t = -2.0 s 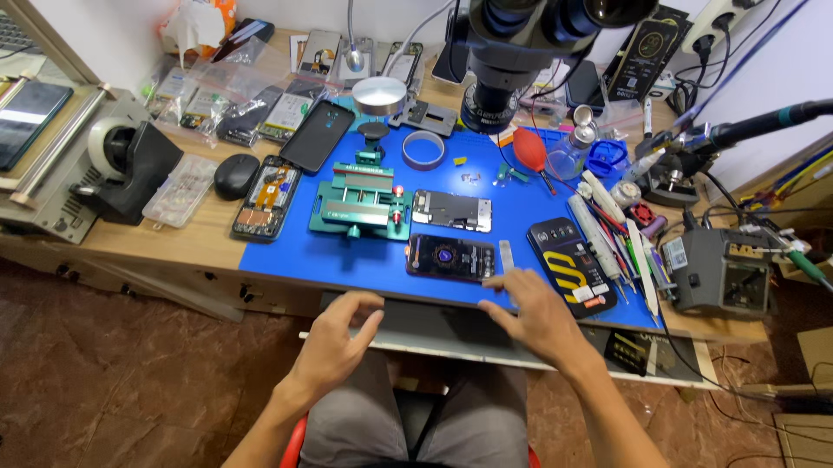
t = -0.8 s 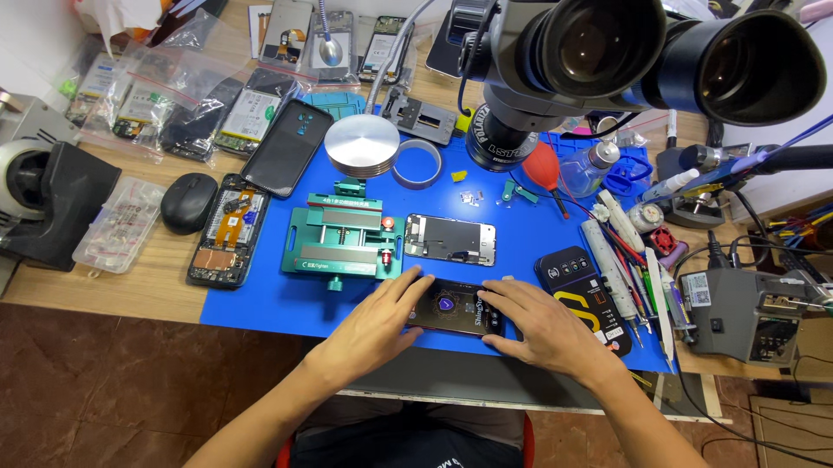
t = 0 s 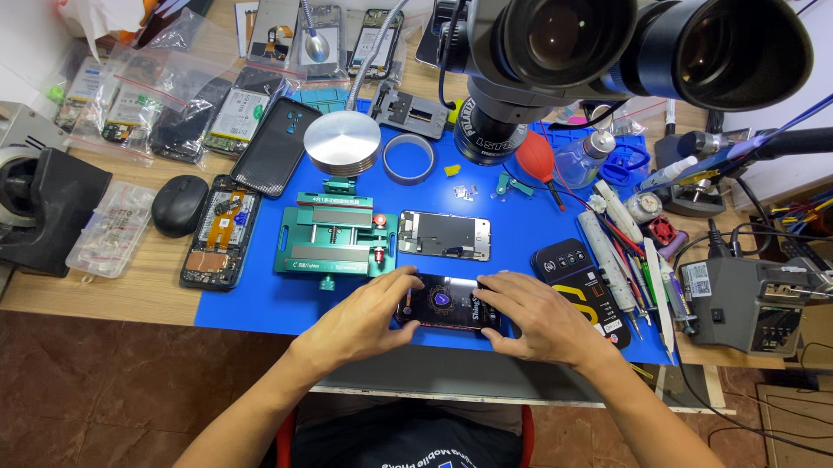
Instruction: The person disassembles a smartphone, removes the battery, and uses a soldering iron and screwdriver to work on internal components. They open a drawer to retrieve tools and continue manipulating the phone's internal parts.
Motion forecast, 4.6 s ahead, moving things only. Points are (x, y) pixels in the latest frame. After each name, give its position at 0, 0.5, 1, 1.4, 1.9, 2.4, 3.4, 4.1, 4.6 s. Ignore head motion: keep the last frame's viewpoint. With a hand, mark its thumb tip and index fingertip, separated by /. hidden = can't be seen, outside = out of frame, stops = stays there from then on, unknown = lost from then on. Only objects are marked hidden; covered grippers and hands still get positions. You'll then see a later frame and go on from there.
phone screen with dark blue backing: (449, 302) (448, 291) (449, 277) (449, 264) (451, 262) (459, 266) (449, 263) stops
left hand: (413, 326)/(422, 285) (421, 306)/(424, 272) (402, 280)/(412, 259) (404, 277)/(407, 248) (402, 278)/(407, 247) (403, 266)/(419, 252) (398, 264)/(416, 247) stops
right hand: (483, 331)/(478, 295) (496, 309)/(477, 287) (504, 279)/(483, 273) (510, 272)/(491, 269) (509, 269)/(491, 268) (476, 340)/(479, 318) (444, 352)/(474, 326) (443, 345)/(468, 323) (437, 344)/(459, 322)

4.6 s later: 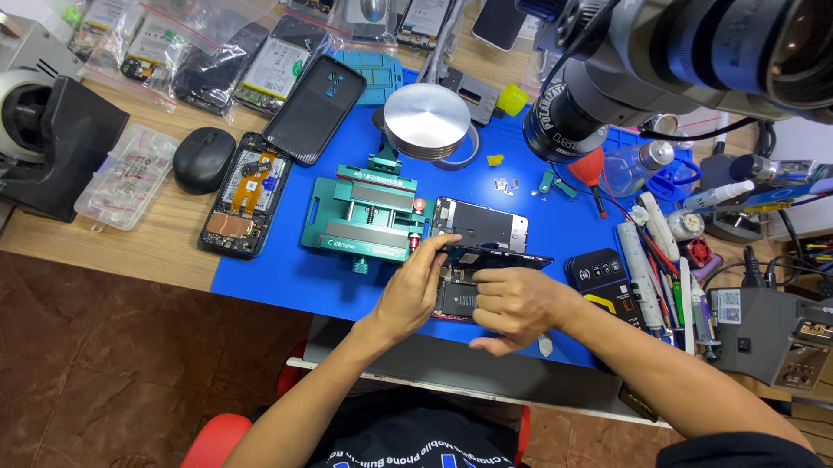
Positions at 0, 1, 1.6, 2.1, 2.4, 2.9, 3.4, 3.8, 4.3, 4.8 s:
right hand: (471, 342)/(495, 321) (482, 336)/(509, 319) (468, 330)/(492, 314) (485, 337)/(510, 318) (484, 340)/(513, 323) (480, 334)/(508, 319) (476, 332)/(503, 318) (463, 329)/(486, 312) (471, 332)/(491, 314) (482, 340)/(511, 323)

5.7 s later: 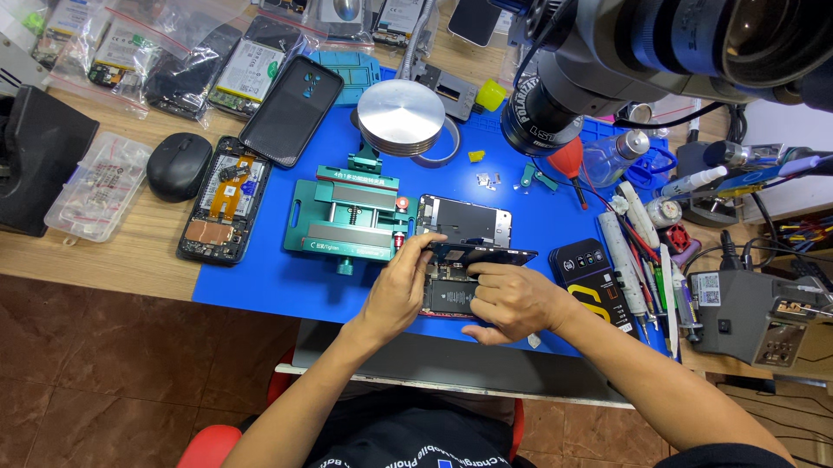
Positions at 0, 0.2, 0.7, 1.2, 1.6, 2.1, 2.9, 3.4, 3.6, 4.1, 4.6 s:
phone screen with dark blue backing: (480, 255) (481, 255) (479, 251) (481, 253) (499, 283) (525, 310) (596, 291) (596, 286) (599, 289) (598, 297) (598, 297)
left hand: (424, 253)/(445, 237) (424, 253)/(445, 237) (423, 254)/(443, 240) (424, 256)/(442, 244) (444, 284)/(457, 255) (485, 279)/(496, 251) (453, 326)/(459, 275) (455, 321)/(463, 277) (460, 324)/(456, 294) (298, 240)/(282, 219) (320, 242)/(325, 213)
right hand: (463, 328)/(491, 312) (460, 327)/(487, 311) (452, 327)/(478, 311) (518, 264)/(523, 230) (540, 301)/(536, 278) (533, 355)/(555, 293) (587, 329)/(626, 299) (585, 322)/(631, 292) (581, 319)/(623, 288) (419, 214)/(423, 187) (355, 152)/(347, 135)

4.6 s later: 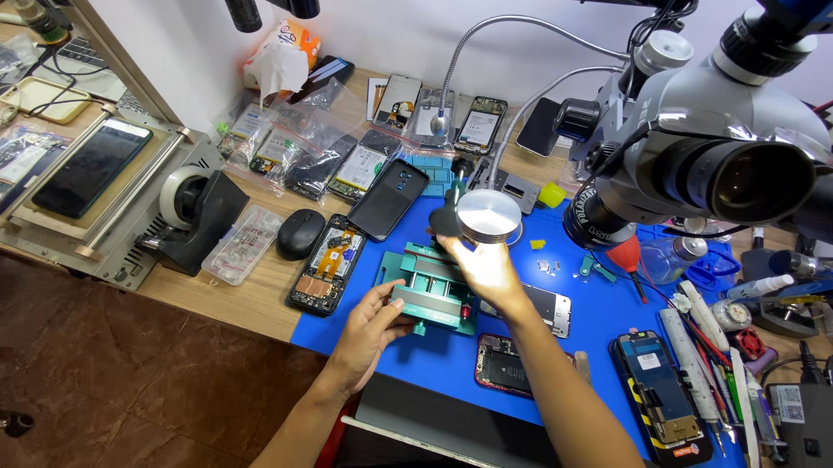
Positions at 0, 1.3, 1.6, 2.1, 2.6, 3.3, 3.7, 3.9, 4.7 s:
green metal phone clamp: (431, 287) (430, 273) (430, 291) (441, 268) (412, 231) (405, 223) stops
black phone back cover: (389, 199) (389, 199) (389, 199) (392, 191) (315, 176) (312, 172) (408, 293) (486, 255) (507, 176)
left hand: (400, 302)/(405, 279) (384, 240)/(406, 233) (397, 229)/(401, 240) (393, 225)/(373, 191) (299, 195)/(300, 186) (285, 196)/(295, 184) (380, 340)/(394, 278) (406, 312)/(402, 254) (412, 321)/(419, 305)
right hand: (439, 232)/(433, 219) (463, 263)/(469, 244) (448, 286)/(448, 277) (456, 268)/(464, 260) (428, 225)/(435, 224) (421, 227)/(438, 221) (457, 269)/(450, 238) (538, 260)/(538, 240) (549, 178)/(555, 172)

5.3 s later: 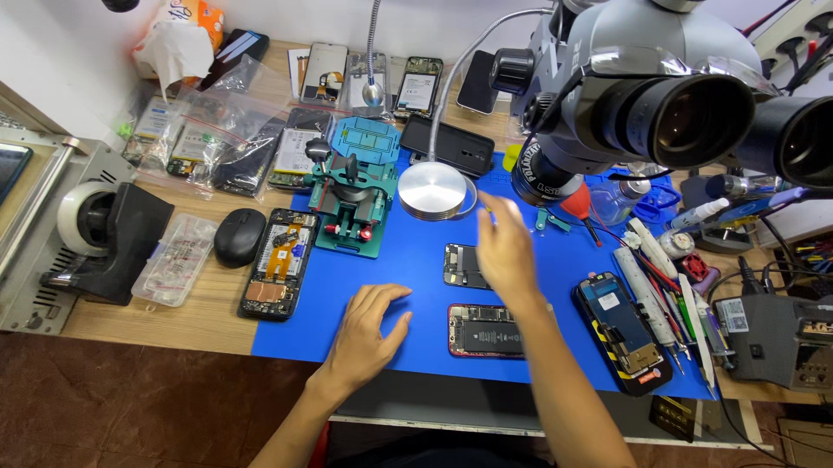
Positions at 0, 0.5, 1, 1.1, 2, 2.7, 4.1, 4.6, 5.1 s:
red phone body: (492, 331) (508, 333) (515, 329) (514, 328) (470, 314) (473, 309) (454, 242) stops
phone screen with grey metal backing: (469, 266) (491, 271) (476, 267) (462, 268) (463, 255) (440, 284) (472, 312) stops
left hand: (408, 316)/(411, 293) (467, 297)/(474, 243) (449, 296)/(458, 235) (436, 299)/(443, 237) (441, 284)/(445, 231) (420, 318)/(416, 268) (444, 340)/(451, 297) (448, 340)/(455, 295) (449, 338)/(454, 288)
right hand: (484, 211)/(480, 193) (532, 357)/(534, 305) (521, 361)/(522, 306) (521, 358)/(523, 303) (484, 343)/(485, 293) (468, 315)/(484, 273) (697, 304)/(690, 297) (705, 304)/(696, 294) (654, 364)/(682, 348)

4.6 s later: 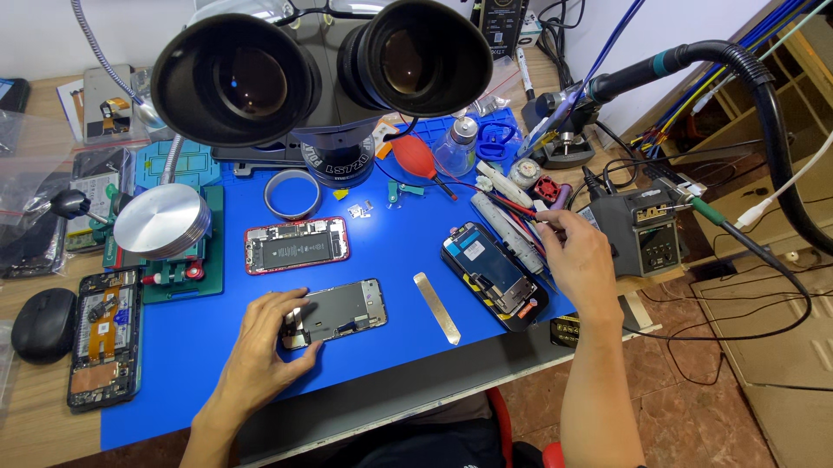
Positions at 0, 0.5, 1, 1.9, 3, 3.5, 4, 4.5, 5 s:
phone screen with dark blue backing: (491, 269) (488, 268) (488, 268) (449, 249) stops
black and yellow screen protector pack: (495, 279) (492, 279) (491, 278) (453, 260) stops
right hand: (543, 226)/(538, 219) (516, 299)/(542, 272) (500, 336)/(544, 275) (534, 245)/(542, 230) (502, 252)/(514, 234) (493, 259)/(502, 246) (520, 228)/(523, 216) (507, 221)/(513, 209) (499, 213)/(500, 210)

